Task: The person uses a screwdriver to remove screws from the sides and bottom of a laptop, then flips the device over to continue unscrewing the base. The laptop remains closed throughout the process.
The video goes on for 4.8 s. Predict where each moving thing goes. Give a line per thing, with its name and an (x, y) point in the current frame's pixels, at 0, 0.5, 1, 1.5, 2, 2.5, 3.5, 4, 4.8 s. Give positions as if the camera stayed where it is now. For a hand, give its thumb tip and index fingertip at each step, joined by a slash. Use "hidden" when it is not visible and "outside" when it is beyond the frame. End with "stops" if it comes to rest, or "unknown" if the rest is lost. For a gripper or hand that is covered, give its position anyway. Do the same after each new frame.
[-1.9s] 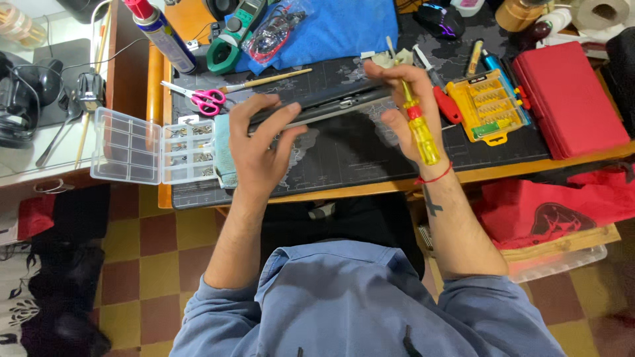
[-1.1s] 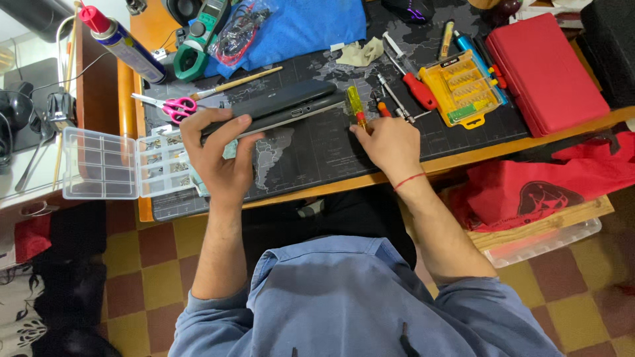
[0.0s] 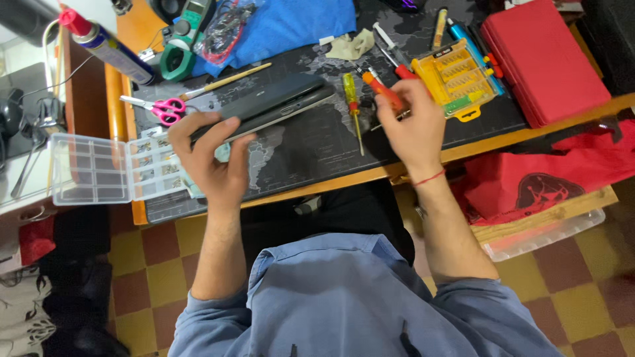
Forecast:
gray and black laptop: (264, 109) (263, 105) (258, 114) (253, 116) (254, 111) (252, 108) (234, 131) (239, 125) (249, 115)
red and orange screwdriver: (383, 93) (320, 129) (310, 152) (302, 169) (279, 192) (271, 151) (232, 84) (293, 102) (311, 166)
left hand: (253, 130)/(236, 117) (261, 127)/(220, 105) (252, 140)/(211, 119) (250, 137)/(202, 119) (249, 132)/(214, 124) (246, 127)/(208, 118) (257, 133)/(220, 117) (245, 137)/(215, 117) (252, 144)/(228, 114)
right hand: (379, 97)/(392, 89) (314, 138)/(336, 121) (285, 158)/(309, 143) (269, 167)/(285, 161) (251, 179)/(257, 179) (231, 155)/(242, 140) (220, 113)/(219, 95) (264, 115)/(271, 97) (281, 160)/(291, 157)

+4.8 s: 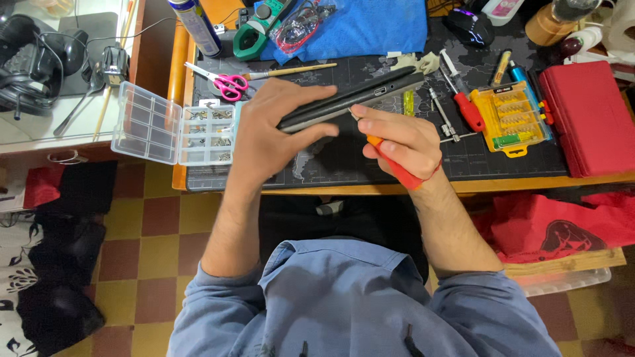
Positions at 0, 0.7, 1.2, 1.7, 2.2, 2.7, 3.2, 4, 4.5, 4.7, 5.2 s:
gray and black laptop: (347, 100) (341, 92) (334, 103) (338, 83) (336, 92) (351, 88) (351, 91) (345, 95) (358, 91) (342, 92) (341, 99)
red and orange screwdriver: (391, 161) (388, 145) (396, 72) (428, 113) (404, 148) (387, 161) (405, 141) (406, 147) (391, 151) (393, 143) (402, 145)
left hand: (340, 128)/(329, 94) (334, 114)/(326, 78) (336, 120)/(327, 87) (325, 99)/(307, 76) (318, 100)/(308, 82) (348, 111)/(332, 96) (347, 118)/(332, 95) (353, 117)/(328, 93) (363, 108)/(339, 92) (360, 115)/(327, 88) (342, 119)/(328, 84)
right hand: (364, 149)/(379, 148) (347, 133)/(363, 128) (366, 87)/(372, 81) (388, 111)/(420, 99) (376, 129)/(395, 134) (364, 131)/(379, 140) (374, 130)/(391, 123) (378, 139)/(395, 134) (362, 133)/(379, 136) (366, 132)/(384, 131) (377, 141)/(392, 134)

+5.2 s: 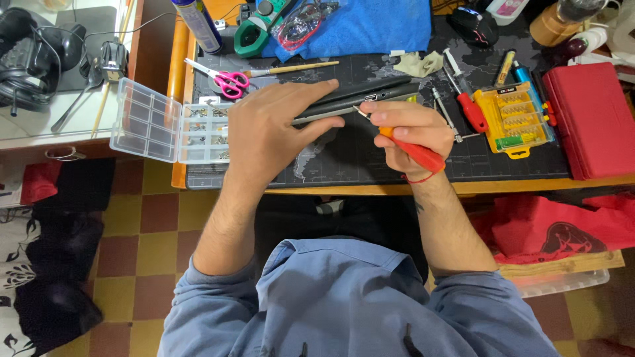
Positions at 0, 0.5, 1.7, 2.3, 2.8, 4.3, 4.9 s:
red and orange screwdriver: (407, 147) (387, 168) (389, 164) (405, 134) (413, 72) (428, 80) (396, 146)
left hand: (346, 119)/(332, 84) (341, 115)/(338, 85) (345, 111)/(344, 84) (352, 110)/(340, 74) (355, 111)/(344, 76) (351, 113)/(338, 76) (351, 108)/(338, 73)
right hand: (381, 142)/(396, 135) (362, 149)/(372, 151) (369, 138)/(369, 141) (375, 125)/(384, 112) (377, 88)/(397, 75) (382, 89)/(414, 70) (368, 135)/(381, 128)

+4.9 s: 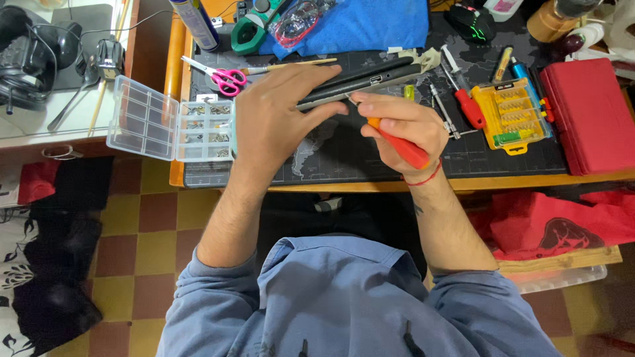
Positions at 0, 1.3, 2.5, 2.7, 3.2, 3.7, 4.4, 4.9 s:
gray and black laptop: (342, 86) (333, 92) (336, 83) (358, 88) (364, 89) stops
red and orange screwdriver: (395, 142) (395, 54) (419, 138) (413, 138) (425, 148) (410, 166) (422, 137) (441, 81)
left hand: (350, 104)/(337, 69) (351, 110)/(338, 72) (324, 93)/(326, 63) (361, 104)/(359, 61) (359, 102)/(355, 79) (358, 103)/(355, 83) (358, 97)/(354, 74) (361, 103)/(356, 76)
right hand: (367, 131)/(381, 124) (358, 75)/(370, 68) (391, 116)/(397, 112) (386, 112)/(394, 112) (401, 131)/(404, 126) (391, 132)/(388, 132) (391, 114)/(391, 110) (401, 87)/(399, 85)

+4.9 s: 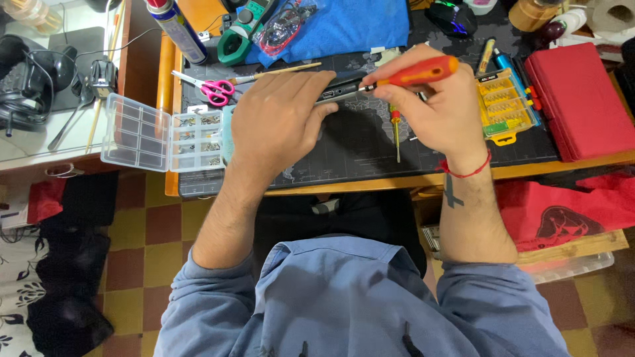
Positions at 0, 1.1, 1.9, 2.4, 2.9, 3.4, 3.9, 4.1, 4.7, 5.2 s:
gray and black laptop: (339, 88) (338, 95) (342, 88) (340, 93) (323, 92) stops
red and orange screwdriver: (411, 75) (374, 157) (356, 168) (392, 121) (377, 148) (378, 155) (377, 161) (366, 170) (369, 99) (395, 110)
left hand: (337, 103)/(330, 77) (330, 108)/(329, 83) (330, 105)/(332, 81) (335, 111)/(332, 84) (334, 111)/(305, 91) (334, 114)/(307, 91) (336, 117)/(311, 96) (337, 113)/(312, 95) (349, 118)/(305, 113) (342, 124)/(306, 104)
right hand: (373, 84)/(371, 82) (335, 135)/(339, 134) (355, 185)/(328, 135) (349, 116)/(354, 107) (337, 136)/(342, 130) (341, 138)/(345, 136) (340, 141)/(341, 141) (334, 145)/(332, 141) (347, 109)/(343, 108) (358, 122)/(361, 105)

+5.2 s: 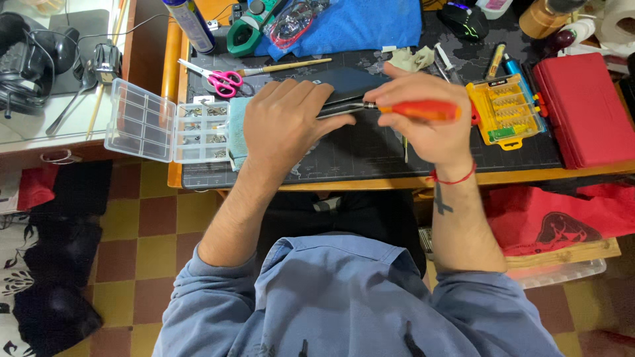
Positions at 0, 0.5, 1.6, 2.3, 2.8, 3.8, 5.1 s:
gray and black laptop: (339, 90) (335, 92) (299, 67) (315, 105) (322, 115) (338, 112) (340, 111)
red and orange screwdriver: (415, 109) (383, 101) (386, 97) (393, 89) (380, 92) (415, 114) (399, 74)
left hand: (358, 122)/(321, 99) (353, 123)/(318, 98) (257, 75)/(240, 62) (271, 122)/(247, 102) (286, 136)/(256, 118) (350, 159)/(355, 130) (341, 74)/(341, 71)
right hand: (377, 120)/(379, 103) (351, 115)/(355, 88) (356, 111)/(380, 71) (368, 96)/(375, 78) (361, 99)/(364, 75) (395, 121)/(398, 95) (383, 85)/(382, 67)

